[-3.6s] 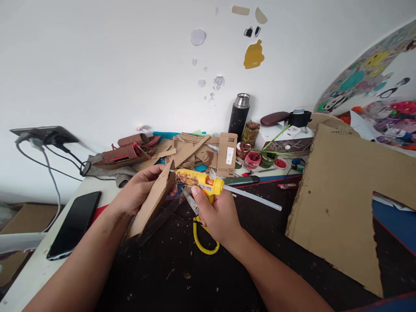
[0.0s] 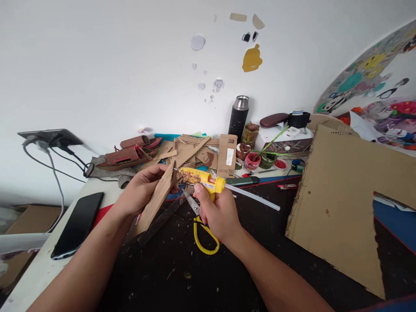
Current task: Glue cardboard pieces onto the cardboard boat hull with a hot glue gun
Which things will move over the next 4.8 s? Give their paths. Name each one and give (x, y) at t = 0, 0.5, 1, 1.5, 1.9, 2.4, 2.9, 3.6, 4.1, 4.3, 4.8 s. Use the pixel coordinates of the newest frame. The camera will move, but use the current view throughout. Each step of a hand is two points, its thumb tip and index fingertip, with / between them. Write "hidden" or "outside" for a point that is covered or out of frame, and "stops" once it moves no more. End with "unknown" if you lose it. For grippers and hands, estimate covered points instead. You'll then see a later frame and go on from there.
right hand: (196, 183)/(195, 200) (193, 185)/(192, 203) (193, 185)/(191, 202) (193, 186)/(190, 199) (192, 185)/(191, 199) (195, 183)/(192, 199) (194, 186)/(196, 202) (192, 186)/(192, 200) (192, 188)/(196, 206) (191, 190)/(193, 204) (189, 192)/(193, 206)

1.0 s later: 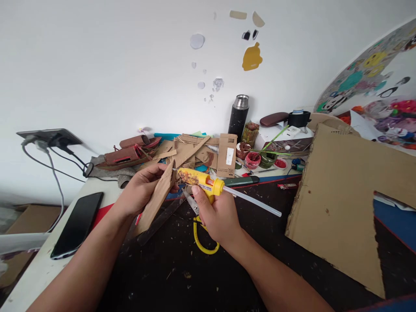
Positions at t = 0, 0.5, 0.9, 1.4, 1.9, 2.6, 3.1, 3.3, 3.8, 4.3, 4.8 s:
right hand: (193, 185)/(190, 201) (193, 185)/(190, 198) (192, 185)/(190, 199) (194, 183)/(191, 198) (194, 185)/(195, 202) (192, 186)/(191, 200) (191, 188)/(196, 206) (191, 189)/(193, 203) stops

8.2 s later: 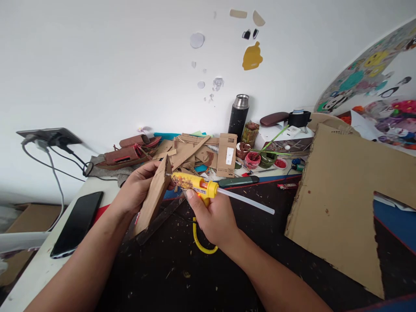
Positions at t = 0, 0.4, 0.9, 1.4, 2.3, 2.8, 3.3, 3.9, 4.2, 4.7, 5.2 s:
yellow hot glue gun: (196, 184) (196, 184) (198, 183) (199, 183) (203, 180) (204, 179) (205, 179) (205, 179) (204, 179) (202, 180) (200, 181)
left hand: (173, 179)/(168, 171) (173, 180)/(169, 172) (173, 180)/(171, 172) (173, 179)/(170, 171) (175, 182)/(174, 174) (176, 176)/(174, 173) stops
right hand: (187, 192)/(188, 203) (188, 192)/(189, 203) (189, 189)/(191, 202) (189, 189)/(192, 207) (193, 184)/(190, 197) (194, 183)/(192, 198) (195, 182)/(191, 196) (194, 182)/(192, 197) (195, 183)/(192, 198) (193, 185)/(192, 199) (192, 185)/(191, 202)

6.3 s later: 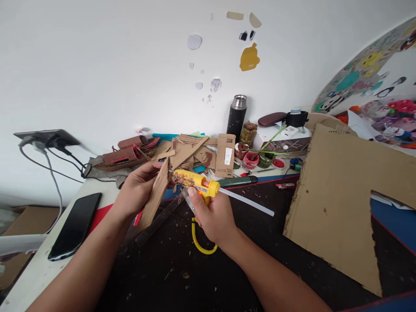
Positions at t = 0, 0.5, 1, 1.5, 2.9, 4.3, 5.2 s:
cardboard boat hull: (155, 194) (153, 196) (165, 203) (166, 203) (192, 183) (171, 199) (159, 198)
yellow hot glue gun: (196, 182) (202, 179) (205, 176) (191, 186) (209, 183) (206, 177) (210, 171)
left hand: (172, 177)/(169, 170) (166, 172)/(164, 167) (167, 172)/(166, 163) (164, 176)/(158, 168) (189, 199)/(193, 171) (173, 185)/(176, 166) (166, 168)/(168, 161)
right hand: (187, 188)/(187, 203) (194, 182)/(192, 200) (196, 178)/(199, 201) (173, 199)/(176, 186) (190, 186)/(196, 197) (194, 176)/(197, 193) (203, 174)/(200, 189)

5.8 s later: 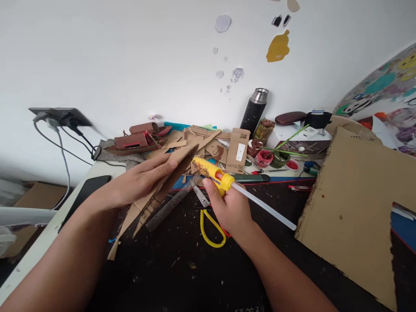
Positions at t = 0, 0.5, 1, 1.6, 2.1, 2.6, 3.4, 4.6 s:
cardboard boat hull: (157, 190) (148, 193) (139, 201) (142, 203) stops
left hand: (181, 163)/(181, 161) (177, 165)/(175, 162) (173, 169)/(178, 161) (173, 174)/(181, 162) (175, 173)/(180, 164) (176, 174)/(183, 168) stops

